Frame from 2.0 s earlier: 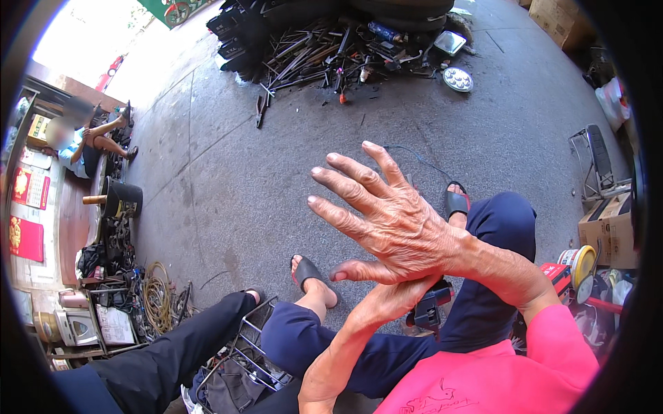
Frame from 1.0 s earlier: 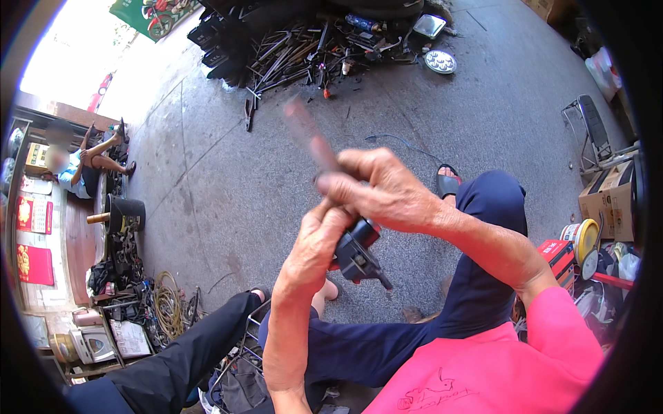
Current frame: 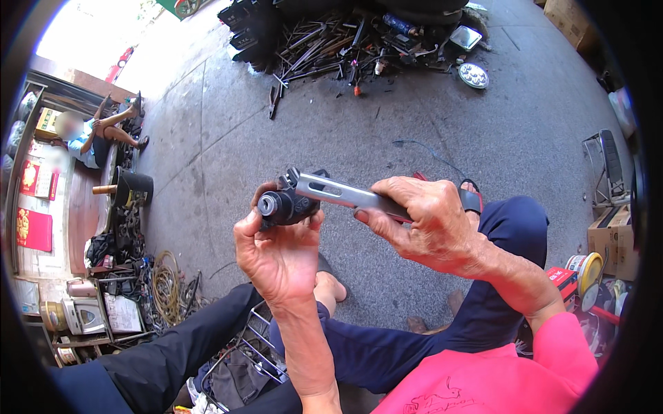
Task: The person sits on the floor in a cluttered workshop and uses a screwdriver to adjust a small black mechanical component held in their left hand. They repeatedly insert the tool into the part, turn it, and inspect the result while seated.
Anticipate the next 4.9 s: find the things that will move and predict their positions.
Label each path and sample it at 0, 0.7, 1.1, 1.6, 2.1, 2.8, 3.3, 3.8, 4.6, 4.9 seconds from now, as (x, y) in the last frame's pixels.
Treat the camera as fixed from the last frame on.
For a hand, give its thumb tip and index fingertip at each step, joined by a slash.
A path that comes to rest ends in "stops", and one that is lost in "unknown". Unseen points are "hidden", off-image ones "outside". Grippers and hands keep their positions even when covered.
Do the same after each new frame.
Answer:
black lock cylinder assembly: (290, 201) (298, 197) (293, 202) (289, 201) (298, 204) (304, 214) (307, 216) (302, 206) (298, 209) (291, 207)
flat slotted metal blade tool: (354, 197) (357, 193) (354, 203) (352, 211) (354, 211) (357, 216) (363, 212) (356, 203) (356, 208) (351, 208)
left hand: (249, 214)/(265, 184) (282, 228)/(270, 176) (301, 230)/(267, 178) (312, 214)/(268, 181) (328, 219)/(290, 180) (348, 229)/(300, 186) (351, 224)/(306, 188) (337, 204)/(300, 181) (338, 212)/(292, 184) (332, 209)/(285, 182)
right hand: (364, 218)/(380, 204) (373, 212)/(382, 198) (367, 225)/(372, 210) (367, 232)/(373, 219) (391, 223)/(373, 207) (394, 227)/(378, 208) (397, 222)/(381, 201) (379, 216)/(372, 191) (387, 214)/(372, 193) (380, 214)/(366, 195)

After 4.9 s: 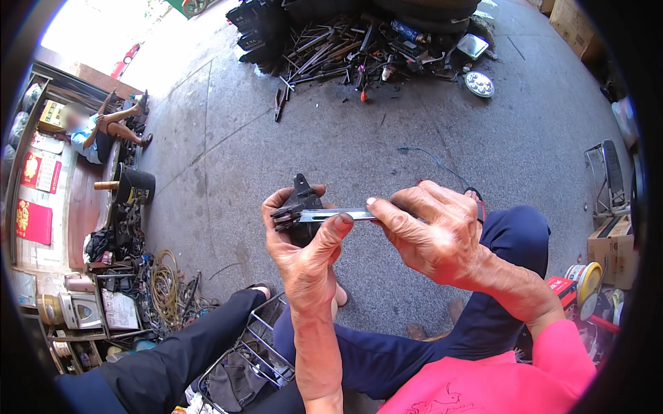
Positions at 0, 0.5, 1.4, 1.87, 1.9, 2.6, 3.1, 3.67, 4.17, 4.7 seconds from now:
black lock cylinder assembly: (299, 211) (310, 219) (300, 220) (301, 228) (301, 228) (326, 223) (317, 227) (311, 221) (321, 216) (316, 221)
flat slotted metal blade tool: (359, 214) (364, 198) (364, 220) (362, 217) (362, 217) (367, 219) (366, 225) (361, 212) (372, 217) (364, 225)
left hand: (341, 215)/(294, 186) (327, 214)/(300, 191) (243, 219)/(283, 195) (247, 220)/(283, 202) (248, 219)/(284, 201) (298, 207)/(314, 199) (349, 234)/(318, 208) (342, 218)/(319, 200) (359, 219)/(320, 195) (355, 214)/(319, 201)
right hand: (387, 221)/(376, 202) (379, 217)/(379, 204) (383, 223)/(389, 210) (384, 232)/(391, 201) (385, 232)/(391, 200) (388, 233)/(387, 208) (384, 236)/(385, 214) (380, 225)/(383, 208) (394, 224)/(390, 205) (390, 238)/(374, 215)

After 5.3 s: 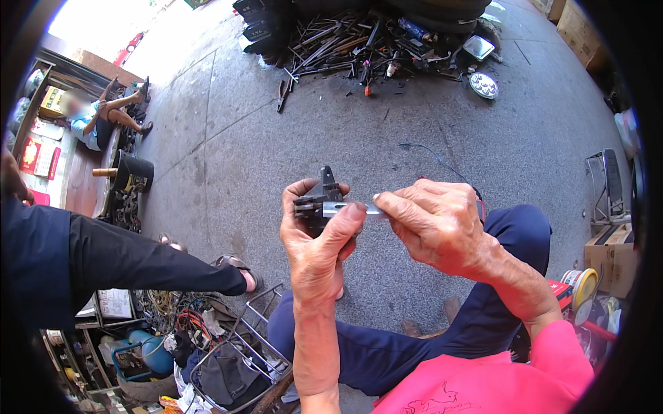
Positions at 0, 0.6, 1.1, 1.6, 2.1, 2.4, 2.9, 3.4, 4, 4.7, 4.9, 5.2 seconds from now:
black lock cylinder assembly: (321, 203) (287, 204) (304, 200) (317, 200) (327, 202) (329, 213) (328, 197) (322, 200) (317, 199) (318, 204) stops
flat slotted metal blade tool: (372, 210) (391, 185) (377, 210) (392, 197) (371, 206) (374, 213) (372, 217) (369, 220) (372, 222) stops
left hand: (356, 205)/(320, 182) (298, 205)/(272, 182) (329, 202)/(298, 186) (342, 205)/(313, 186) (344, 198)/(310, 181) (314, 184)/(320, 185) (280, 190)/(319, 172) (277, 193)/(308, 166) (269, 193)/(306, 181) (281, 189)/(317, 194) (282, 190)/(321, 193) (284, 188)/(323, 194)
right hand: (395, 216)/(385, 199) (409, 196)/(406, 177) (392, 216)/(389, 199) (395, 207)/(395, 188) (392, 212)/(389, 200) (389, 221)/(384, 206) (386, 223)/(381, 211) (385, 226)/(377, 212) (382, 227)/(377, 215) stops

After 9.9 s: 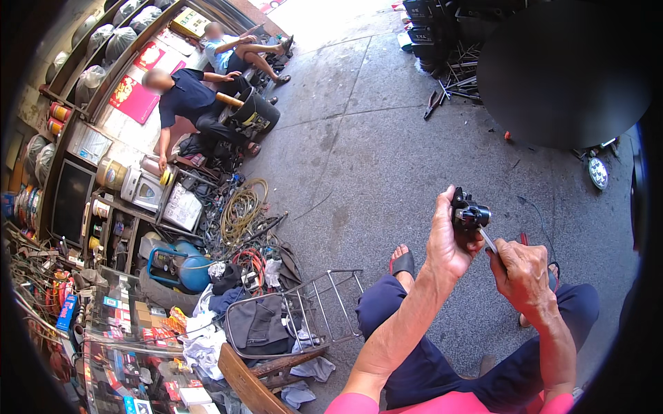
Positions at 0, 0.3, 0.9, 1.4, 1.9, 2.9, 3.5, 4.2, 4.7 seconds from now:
black lock cylinder assembly: (468, 213) (468, 214) (467, 213) (463, 214) (462, 218) (461, 219) (435, 206) (408, 241) (415, 252)
flat slotted metal blade tool: (493, 247) (493, 247) (492, 248) (487, 248) (493, 245) (505, 246) (507, 227) (476, 213) (455, 246)
left hand: (444, 186)/(472, 204) (446, 186)/(472, 205) (445, 186)/(471, 205) (442, 186)/(469, 202) (444, 187)/(468, 206) (442, 180)/(475, 199) (404, 179)/(446, 189) (380, 200)/(405, 208) (392, 199)/(413, 218)

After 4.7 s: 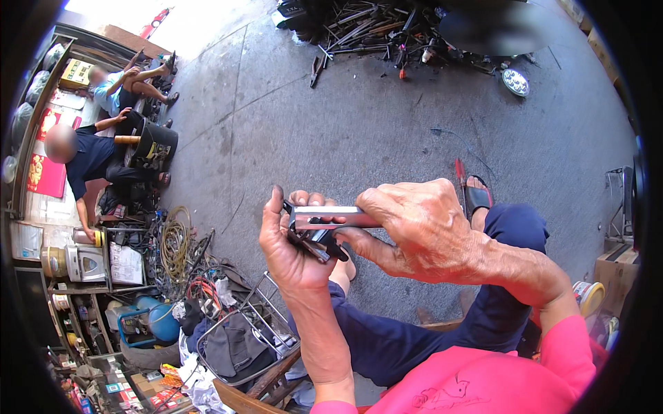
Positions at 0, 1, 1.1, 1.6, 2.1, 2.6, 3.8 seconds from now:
black lock cylinder assembly: (315, 236) (301, 239) (301, 241) (305, 240) (319, 237) (338, 237) hidden
flat slotted metal blade tool: (350, 217) (360, 228) (360, 230) (353, 236) (355, 230) hidden hidden
left hand: (269, 190)/(297, 202) (246, 209)/(283, 225) (243, 214)/(282, 225) (248, 210)/(285, 225) (267, 208)/(298, 217) (291, 197)/(320, 208) (311, 200)/(315, 182)
right hand: (348, 239)/(372, 217) (367, 250)/(377, 225) (365, 252)/(378, 228) (353, 254)/(379, 243) (356, 246)/(384, 239) (369, 251)/(372, 224) (338, 220)/(342, 212)

